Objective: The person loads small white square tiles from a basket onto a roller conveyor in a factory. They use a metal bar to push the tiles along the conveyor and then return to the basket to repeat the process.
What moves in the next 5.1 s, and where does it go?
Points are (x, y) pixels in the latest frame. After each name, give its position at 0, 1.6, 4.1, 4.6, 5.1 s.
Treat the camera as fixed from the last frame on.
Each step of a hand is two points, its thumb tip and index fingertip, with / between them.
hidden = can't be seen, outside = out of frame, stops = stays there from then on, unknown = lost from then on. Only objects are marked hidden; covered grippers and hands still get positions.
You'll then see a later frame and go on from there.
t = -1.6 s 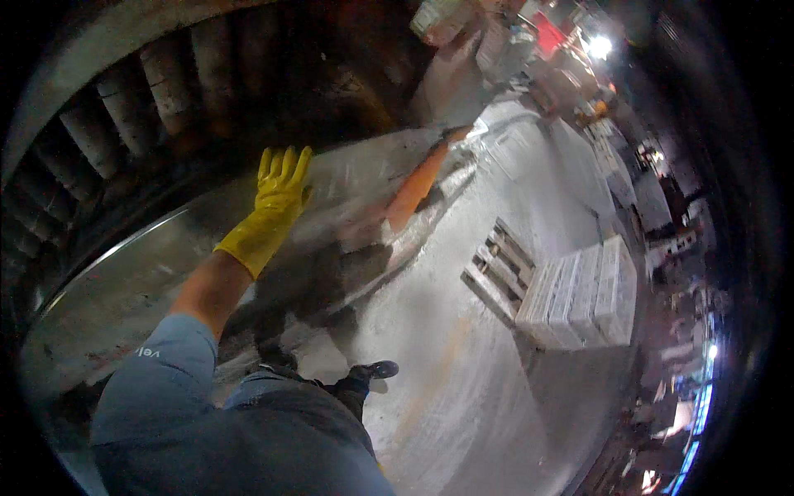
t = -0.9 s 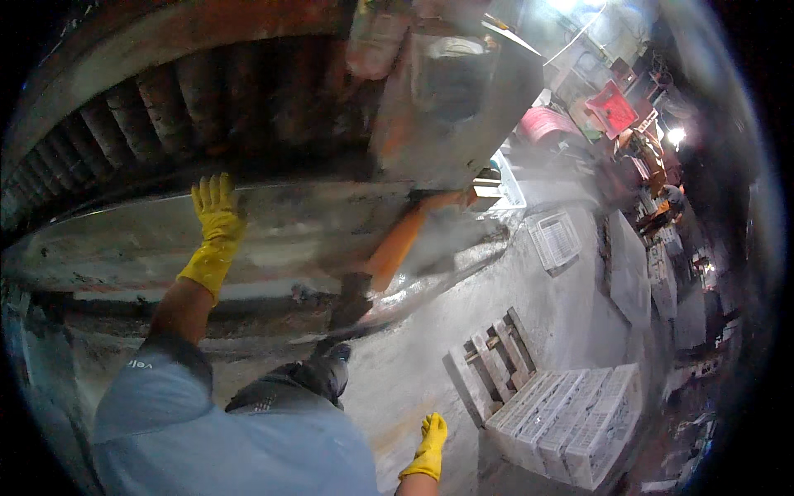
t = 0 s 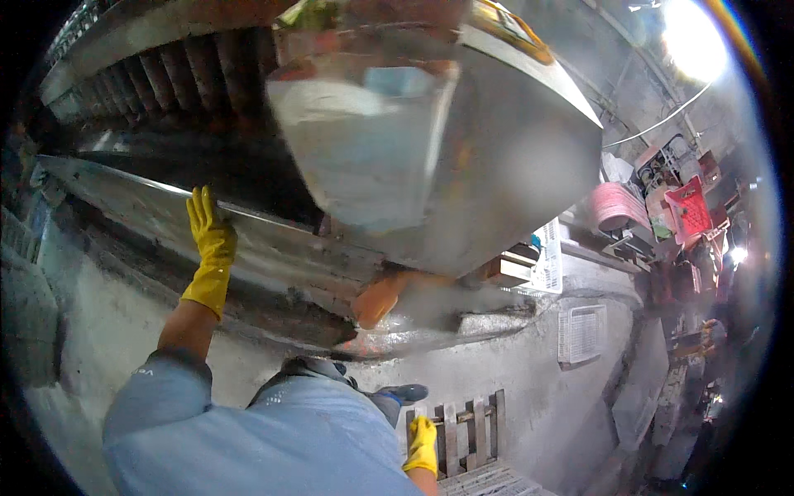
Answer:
left hand: (222, 215)/(206, 187) (457, 212)/(444, 186) (451, 162)/(433, 156) (446, 169)/(431, 174) (454, 172)/(433, 169)
right hand: (418, 414)/(414, 416) (728, 243)/(722, 248) (550, 383)/(544, 390) (547, 269)/(542, 275) (516, 58)/(502, 57)

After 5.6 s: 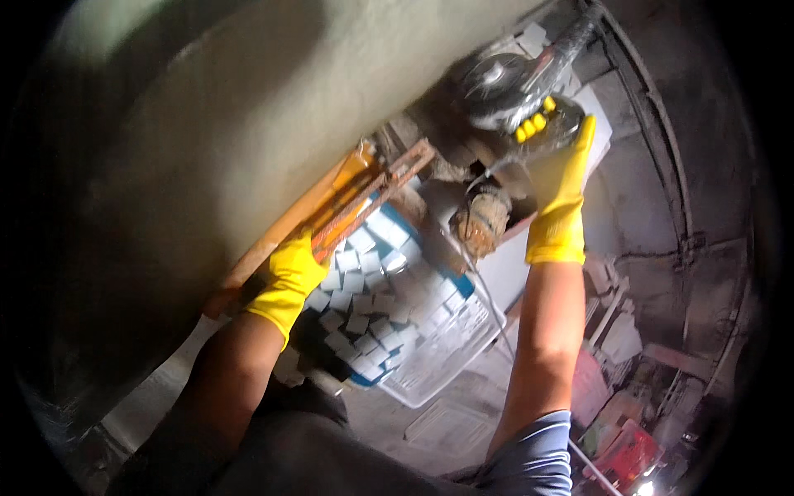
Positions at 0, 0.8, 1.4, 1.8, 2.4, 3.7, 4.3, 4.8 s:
black handheld electric blower: (515, 89) (356, 463) (360, 465) (367, 453) (356, 448) (349, 454) (357, 441) (360, 432)
left hand: (329, 248)/(308, 231) (328, 247)/(314, 222) (303, 266)/(285, 242) (304, 266)/(287, 244) (307, 265)/(292, 241) (304, 261)/(290, 241) stops
right hand: (591, 124)/(543, 102) (377, 484)/(368, 477) (373, 472)/(376, 470) (372, 455)/(380, 457) (359, 446)/(368, 451) (357, 453)/(362, 456) (365, 438)/(371, 444) (368, 425)/(375, 430)

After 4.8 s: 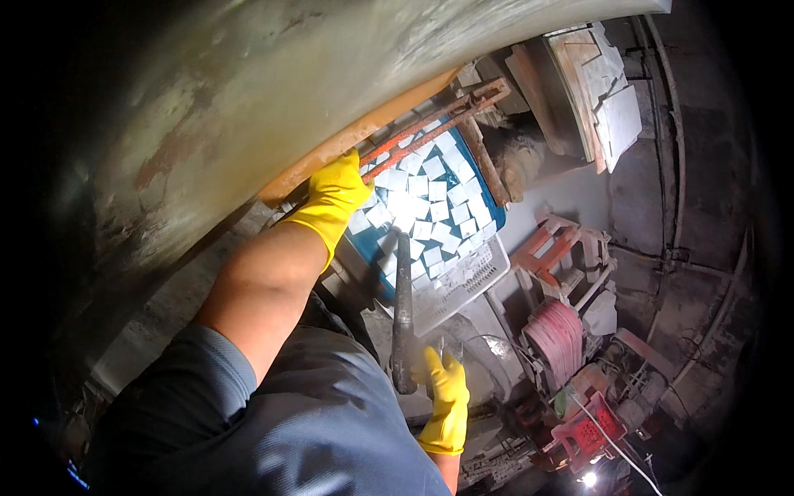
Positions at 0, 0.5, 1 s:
black handheld electric blower: (404, 357) (395, 357) (364, 357)
right hand: (427, 349)/(424, 355) (414, 351)/(413, 357) (374, 374)/(373, 377)

